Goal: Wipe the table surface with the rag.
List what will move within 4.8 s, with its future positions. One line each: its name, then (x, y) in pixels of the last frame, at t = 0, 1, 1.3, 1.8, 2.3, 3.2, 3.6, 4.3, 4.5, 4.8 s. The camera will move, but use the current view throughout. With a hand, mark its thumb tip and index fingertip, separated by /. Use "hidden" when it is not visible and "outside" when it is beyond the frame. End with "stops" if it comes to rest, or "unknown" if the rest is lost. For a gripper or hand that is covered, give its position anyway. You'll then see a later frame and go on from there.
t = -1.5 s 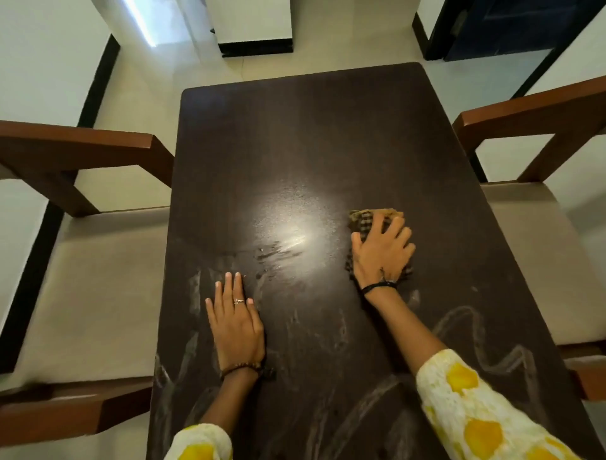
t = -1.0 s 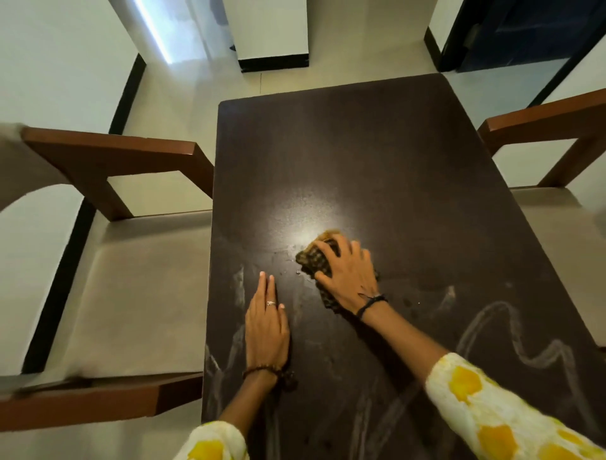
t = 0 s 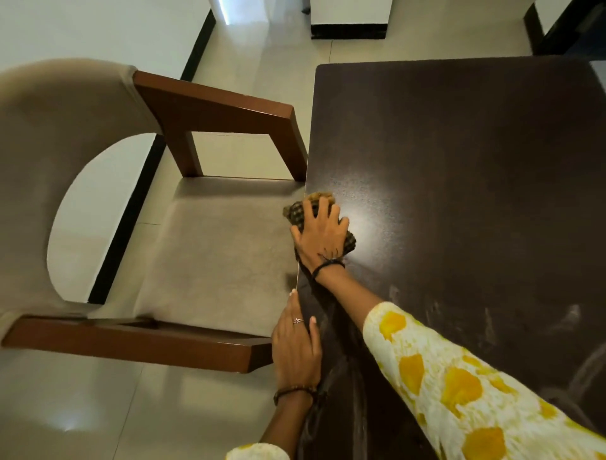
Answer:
brown checkered rag: (317, 221) (313, 257) (315, 206) (347, 250) (328, 252) (350, 219) (462, 233) (584, 257) outside (501, 248)
left hand: (313, 316)/(294, 290) (313, 315)/(294, 293) (314, 315)/(295, 291) (315, 315)/(296, 291) (314, 316)/(297, 285) (315, 316)/(301, 284) (316, 316)/(300, 286) (500, 336)/(478, 302) (531, 343)/(507, 310) (524, 343)/(503, 313)
right hand: (292, 235)/(308, 211) (295, 267)/(295, 248) (292, 216)/(298, 196) (331, 261)/(338, 235) (306, 264)/(318, 235) (327, 228)/(339, 204) (436, 231)/(460, 214) (557, 262)/(577, 242) outside (480, 249)/(488, 223)

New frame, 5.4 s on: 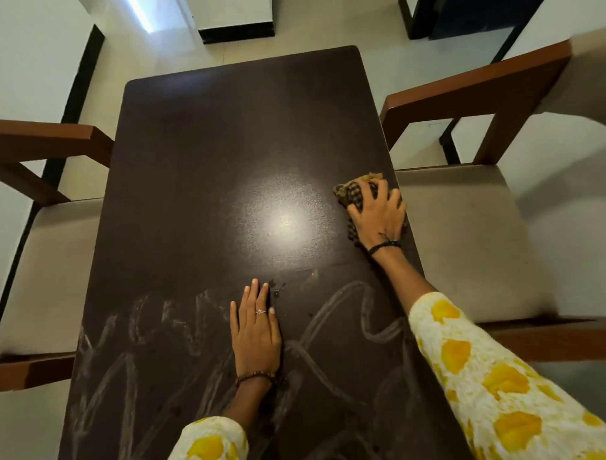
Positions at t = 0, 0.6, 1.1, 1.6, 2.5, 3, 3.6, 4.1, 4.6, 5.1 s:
brown checkered rag: (367, 203) (380, 206) (394, 278) (394, 249) (303, 284) (227, 301) (250, 278) (146, 291) (121, 287) (134, 323)
left hand: (270, 308)/(263, 283) (271, 308)/(264, 283) (271, 308)/(264, 284) (271, 308)/(265, 285) (105, 366)/(102, 340) (100, 367)/(103, 339) (101, 367)/(101, 338) (86, 365)/(91, 339) (82, 369)/(83, 347) (73, 369)/(88, 355)
right hand: (351, 207)/(363, 184) (363, 209)/(376, 187) (373, 289)/(389, 259) (377, 256)/(391, 230) (285, 297)/(301, 272) (194, 314)/(219, 290) (231, 285)/(250, 268) (132, 302)/(147, 274) (96, 309)/(109, 270) (128, 343)/(108, 312)

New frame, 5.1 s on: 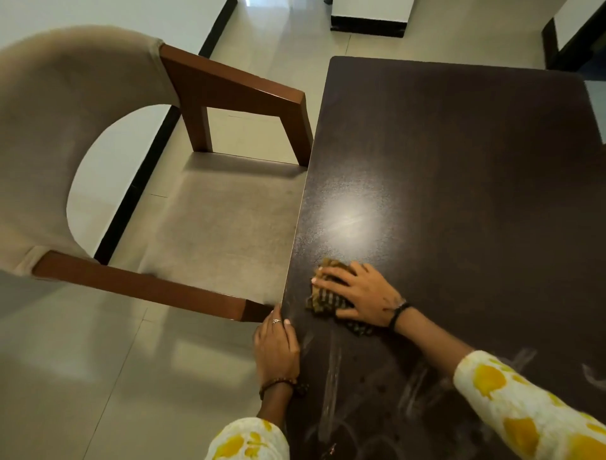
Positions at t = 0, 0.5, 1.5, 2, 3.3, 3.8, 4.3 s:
brown checkered rag: (341, 292) (307, 291) (328, 290) (377, 305) (485, 327) (562, 343) outside
left hand: (287, 318)/(279, 307) (296, 318)/(272, 303) (298, 321)/(279, 296) (297, 321)/(279, 292) (445, 383)/(433, 346) (510, 405)/(497, 369) (508, 404)/(493, 370)
right hand: (333, 309)/(316, 274) (293, 318)/(286, 284) (315, 315)/(305, 282) (347, 316)/(369, 286) (464, 338)/(476, 308) (527, 345)/(549, 318) (594, 344)/outside

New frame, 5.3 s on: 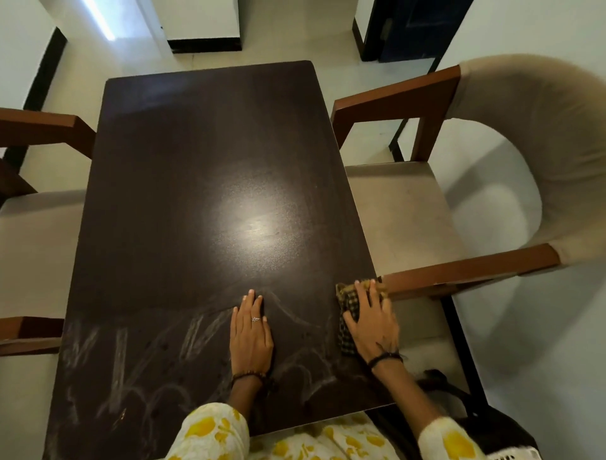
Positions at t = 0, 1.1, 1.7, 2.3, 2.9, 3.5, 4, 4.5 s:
brown checkered rag: (362, 310) (242, 296) (210, 310) (278, 290) (109, 293) (99, 323) (100, 345) (150, 331)
left hand: (264, 317)/(259, 296) (135, 366)/(132, 346) (103, 376)/(104, 355) (79, 378)/(77, 360) (71, 381)/(60, 359) (63, 395)/(63, 366) (62, 390)/(53, 360) (67, 386)/(55, 357)
right hand: (344, 306)/(358, 276) (228, 298)/(238, 274) (185, 321)/(201, 299) (269, 286)/(287, 275) (81, 316)/(92, 291) (79, 343)/(81, 315) (83, 370)/(84, 336) (128, 347)/(140, 314)

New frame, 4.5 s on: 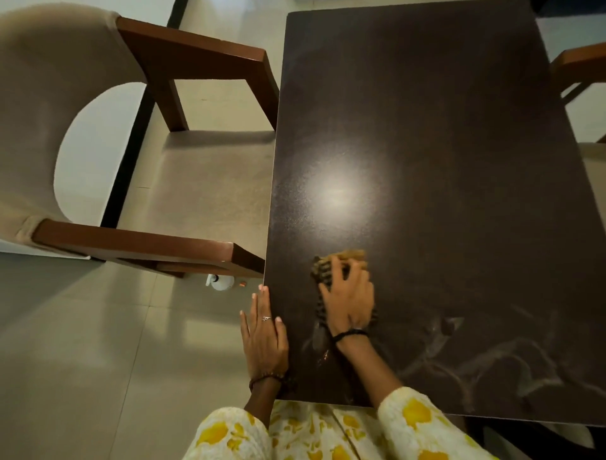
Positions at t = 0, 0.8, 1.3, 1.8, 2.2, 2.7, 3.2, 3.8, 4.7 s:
brown checkered rag: (342, 282) (438, 253) (372, 271) (505, 268) (499, 268) (582, 326) (595, 294) (456, 299) (417, 310)
left hand: (277, 317)/(263, 287) (284, 313)/(263, 285) (345, 321)/(333, 289) (428, 347)/(423, 317) (443, 344)/(436, 321) (501, 364)/(504, 335) (502, 359)/(504, 332) (416, 348)/(401, 319) (355, 352)/(344, 332)
right hand: (317, 293)/(335, 263) (421, 250)/(445, 235) (356, 286)/(368, 257) (477, 270)/(500, 253) (478, 282)/(494, 253) (547, 334)/(581, 306) (576, 298)/(600, 273) (430, 314)/(447, 282) (386, 322)/(410, 290)

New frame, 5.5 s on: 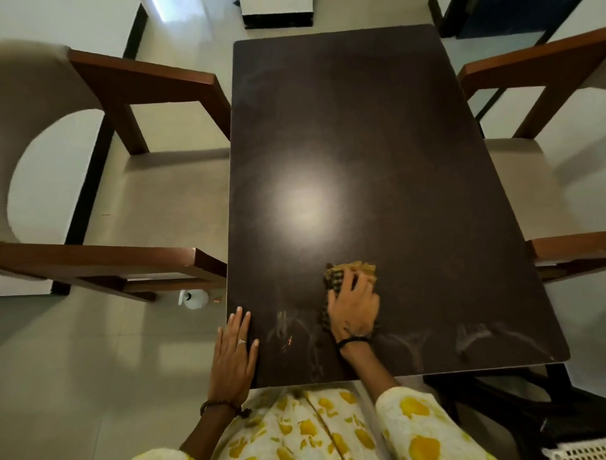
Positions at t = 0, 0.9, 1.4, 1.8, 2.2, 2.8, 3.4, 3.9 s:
brown checkered rag: (349, 292) (279, 289) (264, 252) (247, 305) (313, 285) (301, 292) (318, 292) (493, 282)
left hand: (257, 335)/(248, 312) (247, 331)/(229, 309) (229, 339)/(222, 316) (227, 344)/(220, 326) (233, 341)/(223, 318) (260, 333)/(247, 310) (279, 332)/(269, 307) (415, 332)/(405, 305)
right hand: (326, 303)/(344, 276) (258, 305)/(270, 272) (248, 266)/(257, 240) (231, 329)/(229, 299) (310, 306)/(294, 288) (295, 321)/(290, 289) (295, 318)/(306, 285) (475, 292)/(488, 267)

